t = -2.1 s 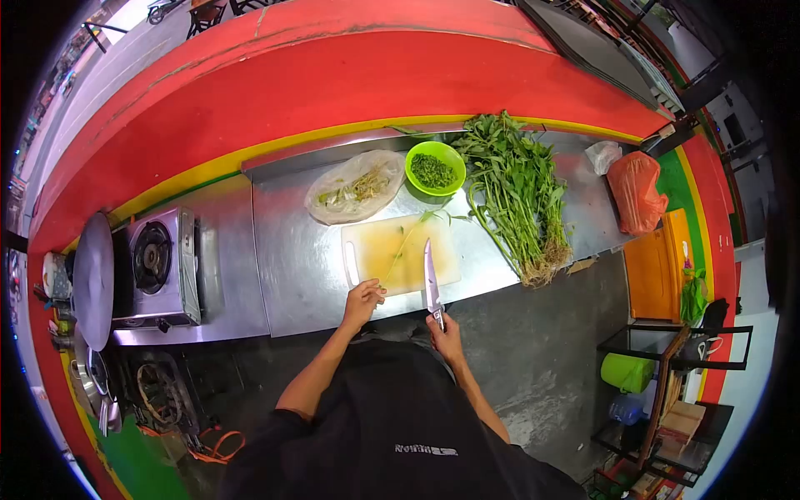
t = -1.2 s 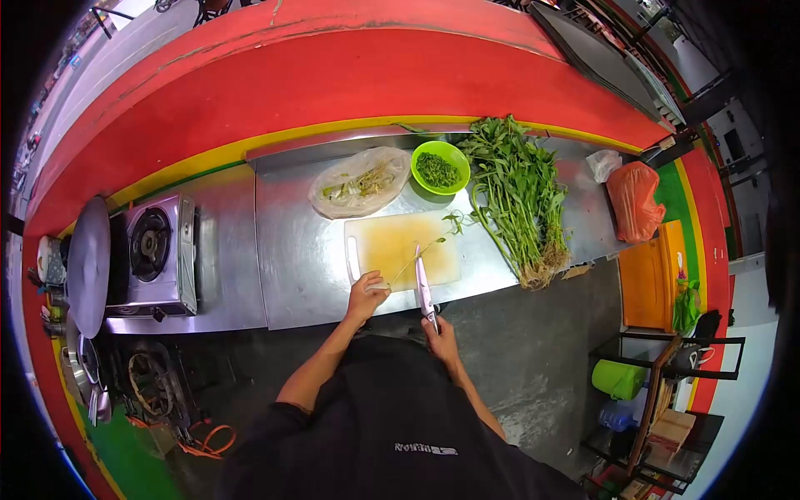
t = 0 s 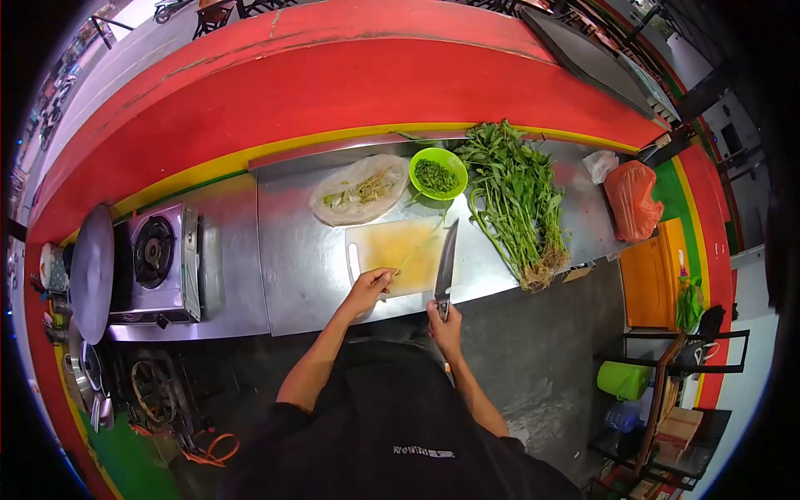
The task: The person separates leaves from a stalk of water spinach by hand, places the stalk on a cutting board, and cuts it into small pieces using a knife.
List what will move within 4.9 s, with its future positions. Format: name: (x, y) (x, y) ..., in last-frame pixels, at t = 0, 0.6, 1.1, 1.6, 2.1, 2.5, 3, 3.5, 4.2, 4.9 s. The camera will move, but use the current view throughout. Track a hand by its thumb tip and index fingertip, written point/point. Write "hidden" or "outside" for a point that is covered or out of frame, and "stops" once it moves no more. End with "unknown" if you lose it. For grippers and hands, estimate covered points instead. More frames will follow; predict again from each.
kitchen knife: (445, 270) (389, 236) (415, 208) (408, 214) (388, 230) (384, 237) (418, 246) (405, 294) (403, 300) (401, 302)
single water spinach stalk: (420, 244) (429, 243) (433, 238) (441, 251) (426, 225) (419, 227) (390, 235) (394, 252) stops
left hand: (389, 271)/(397, 268) (391, 273)/(394, 279) (362, 238)/(364, 241) (355, 200)/(353, 203) (387, 232)/(397, 252) (399, 261)/(404, 267) (383, 272)/(381, 270) (384, 291)/(382, 292) stops
right hand: (429, 301)/(429, 306) (404, 265)/(406, 259) (409, 245)/(411, 245) (410, 248)/(409, 248) (406, 258)/(406, 248) (408, 263)/(405, 249) (422, 278)/(423, 266) (414, 314)/(409, 322) (415, 320)/(408, 325) (411, 324)/(406, 328)

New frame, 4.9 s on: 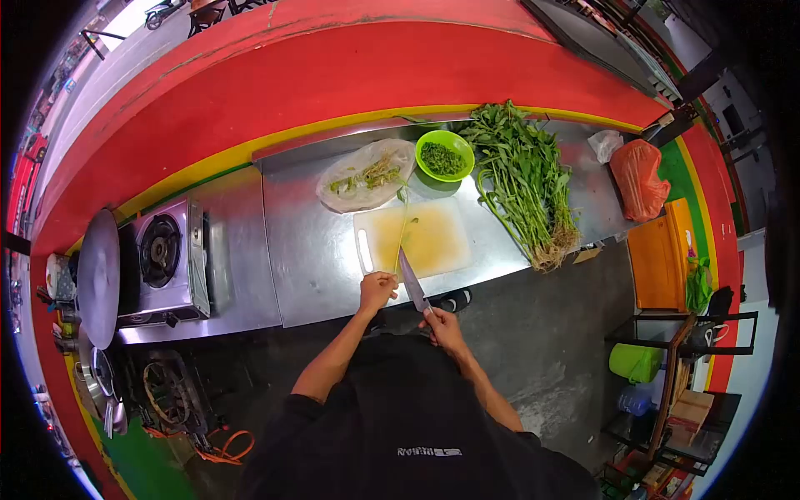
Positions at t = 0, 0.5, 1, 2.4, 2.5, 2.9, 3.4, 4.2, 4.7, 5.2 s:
single water spinach stalk: (402, 231) (402, 234) (391, 252) (402, 247) (401, 247) (402, 247) (402, 246) (402, 243) (407, 252) (394, 257)
left hand: (395, 275)/(394, 276) (391, 280)/(391, 281) (381, 296)/(381, 299) (400, 295)/(397, 298) (400, 295)/(397, 298) (400, 296)/(399, 297) (399, 295)/(399, 296) (402, 292)/(401, 292) (395, 299)/(395, 298) (382, 308)/(383, 309)

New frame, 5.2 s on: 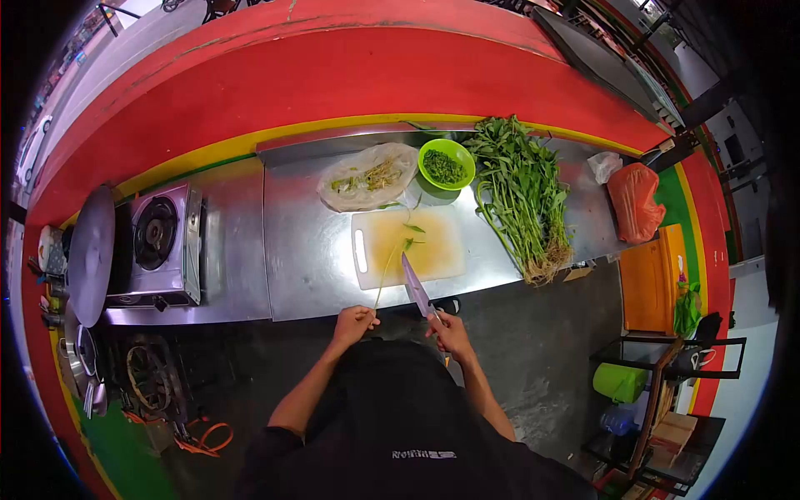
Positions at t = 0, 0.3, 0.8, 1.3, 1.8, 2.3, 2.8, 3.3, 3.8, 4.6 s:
single water spinach stalk: (389, 260) (389, 261) (390, 263) (390, 265) (392, 268) (392, 268) (387, 269) (385, 272) stops
left hand: (374, 309)/(374, 310) (375, 313)/(374, 313) (377, 315)/(377, 317) (377, 316)/(377, 319) (379, 317)/(380, 320) (372, 321)/(372, 322) (363, 315)/(360, 314) (358, 305)/(355, 302) (347, 325)/(343, 323) (344, 329)/(341, 326)

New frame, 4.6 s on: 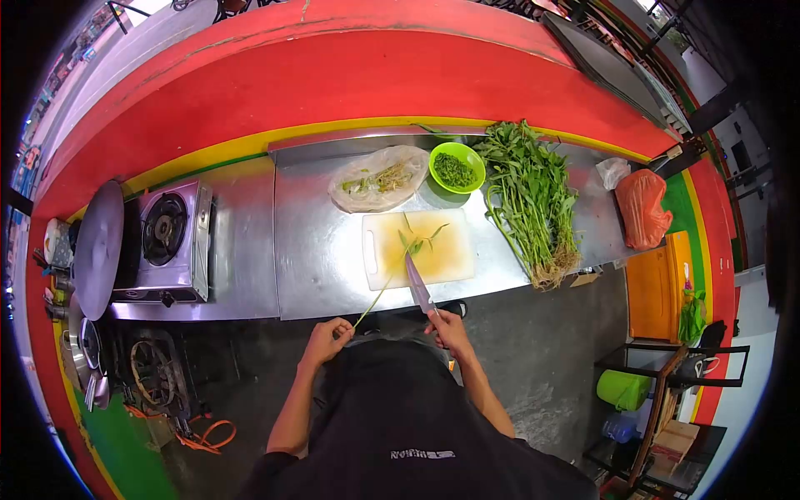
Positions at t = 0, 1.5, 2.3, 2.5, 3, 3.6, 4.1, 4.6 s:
kitchen knife: (419, 287) (416, 284) (416, 281) (416, 281) (432, 232) (419, 217) (408, 209) (413, 202)
single water spinach stalk: (391, 278) (377, 294) (379, 312) (333, 299) (376, 237) (393, 213) (403, 222) (395, 232)
left hand: (352, 329)/(349, 326) (327, 333)/(327, 331) (322, 346)/(323, 345) (310, 333)/(313, 328) (378, 257)/(377, 255) (387, 245)/(386, 238) (399, 246)/(399, 239) (383, 254)/(383, 249)
right hand: (430, 308)/(426, 313) (433, 307)/(436, 300) (432, 302)/(436, 289) (430, 306)/(433, 296) (427, 253)/(426, 260) (416, 243)/(415, 246) (409, 234)/(409, 241) (410, 228)/(409, 233)

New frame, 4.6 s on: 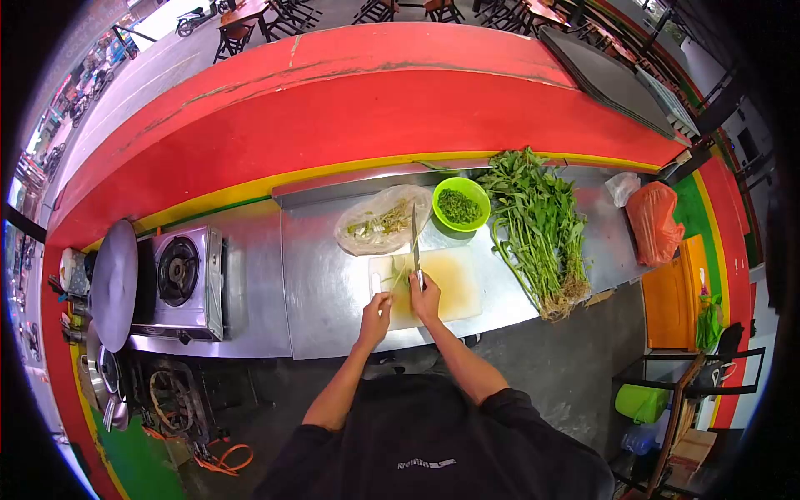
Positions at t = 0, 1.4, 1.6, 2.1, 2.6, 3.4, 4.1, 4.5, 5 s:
kitchen knife: (416, 245) (456, 265) (452, 263) (452, 288) (455, 289) (453, 290) (449, 286) (455, 292) (451, 295)
single water spinach stalk: (400, 275) (410, 314) (409, 311) (400, 302) (402, 299) (397, 312) hidden hidden hidden
left hand: (389, 298)/(389, 292) (368, 335)/(365, 335) (365, 333)/(362, 332) (370, 327)/(367, 325) (376, 316)/(371, 308) (441, 277)/(445, 270) (437, 282)/(446, 274) stops
right hand: (414, 271)/(414, 276) (456, 286)/(461, 289) (455, 283)/(460, 288) (462, 310)/(464, 310) (464, 310)/(465, 314) (463, 313)/(468, 317) (458, 308)/(463, 316) (465, 312)/(467, 321) (460, 316)/(465, 325)

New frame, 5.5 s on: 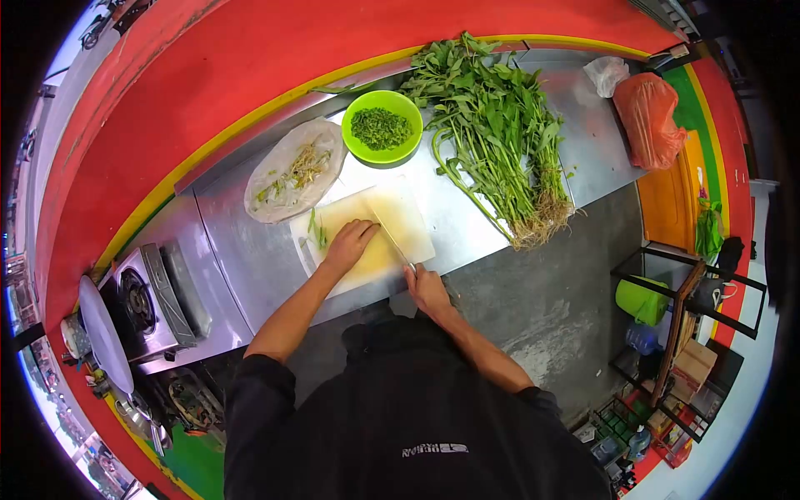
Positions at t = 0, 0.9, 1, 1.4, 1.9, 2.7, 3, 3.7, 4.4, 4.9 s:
kitchen knife: (392, 240) (387, 236) (386, 237) (387, 239) (381, 231) (383, 236) (378, 233) stops
right hand: (405, 265)/(415, 271) (400, 264)/(412, 272) (398, 263)/(411, 271) (398, 262)/(410, 268) (392, 253)/(404, 260) (393, 260)/(406, 266) (391, 256)/(405, 264) (388, 254)/(402, 262) stops

